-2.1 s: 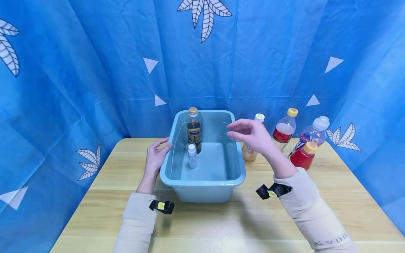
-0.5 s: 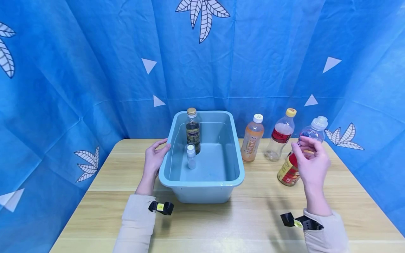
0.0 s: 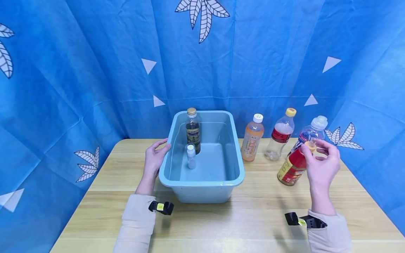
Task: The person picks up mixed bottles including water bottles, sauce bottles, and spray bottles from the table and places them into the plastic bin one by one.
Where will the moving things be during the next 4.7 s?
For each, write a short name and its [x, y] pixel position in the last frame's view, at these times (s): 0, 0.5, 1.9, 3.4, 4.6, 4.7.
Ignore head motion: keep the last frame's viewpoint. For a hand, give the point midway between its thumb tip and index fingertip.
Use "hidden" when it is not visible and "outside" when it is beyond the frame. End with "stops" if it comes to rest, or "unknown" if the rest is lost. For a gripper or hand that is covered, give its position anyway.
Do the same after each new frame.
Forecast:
red ketchup squeeze bottle with yellow cap: [296, 165] [296, 165] [294, 165] [280, 155] [264, 138] [261, 138]
right hand: [310, 142] [310, 143] [306, 147] [291, 131] [276, 106] [273, 105]

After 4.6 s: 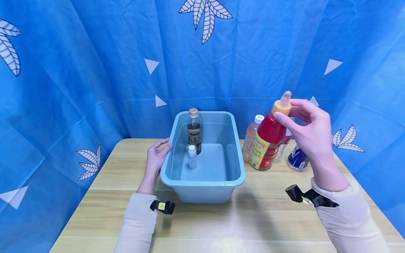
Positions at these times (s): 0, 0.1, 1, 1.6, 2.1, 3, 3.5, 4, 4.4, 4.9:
red ketchup squeeze bottle with yellow cap: [268, 138] [265, 138] [238, 136] [221, 143] [212, 153] [200, 165] [196, 166] [192, 167] stops
right hand: [279, 107] [275, 106] [243, 103] [220, 113] [210, 125] [195, 141] [190, 143] [185, 147] [185, 149] [184, 152]

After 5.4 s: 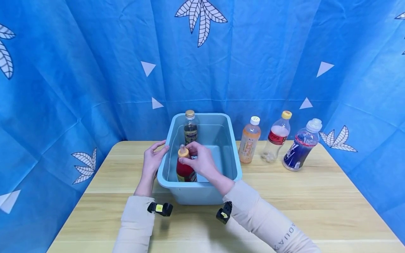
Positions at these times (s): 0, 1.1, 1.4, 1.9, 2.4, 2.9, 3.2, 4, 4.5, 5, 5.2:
right hand: [179, 154] [181, 156] [184, 155] [192, 154] [204, 152] [217, 146] [225, 142] [244, 128] [250, 120] stops

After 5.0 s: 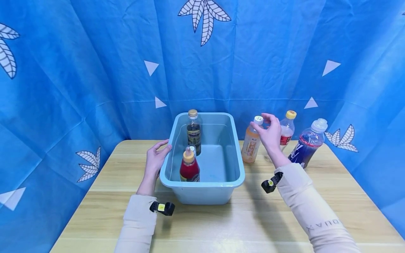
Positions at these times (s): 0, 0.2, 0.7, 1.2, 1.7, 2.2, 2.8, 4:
orange drink bottle with white cap: [252, 141] [252, 141] [252, 141] [252, 140] [252, 140] [252, 138] [253, 133] [252, 112]
right hand: [255, 118] [256, 118] [255, 119] [255, 119] [255, 119] [256, 118] [257, 112] [257, 86]

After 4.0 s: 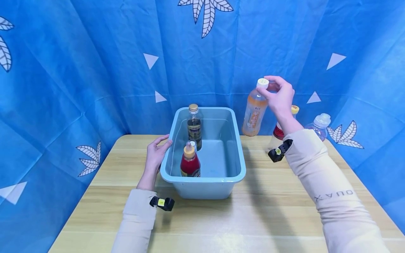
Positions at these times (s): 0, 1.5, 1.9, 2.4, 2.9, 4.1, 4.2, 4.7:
orange drink bottle with white cap: [256, 109] [237, 92] [227, 93] [221, 99] [218, 108] [216, 123] stops
right hand: [260, 80] [237, 60] [228, 62] [221, 70] [218, 82] [217, 99] [217, 101] [216, 103]

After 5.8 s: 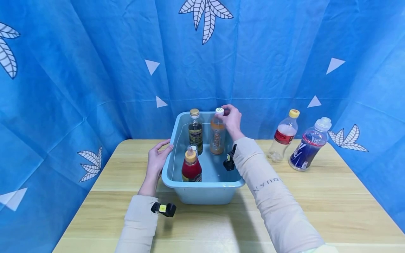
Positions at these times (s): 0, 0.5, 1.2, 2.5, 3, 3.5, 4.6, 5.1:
right hand: [216, 111] [216, 111] [216, 105] [232, 98] [242, 103] [254, 110] [283, 118] [294, 115]

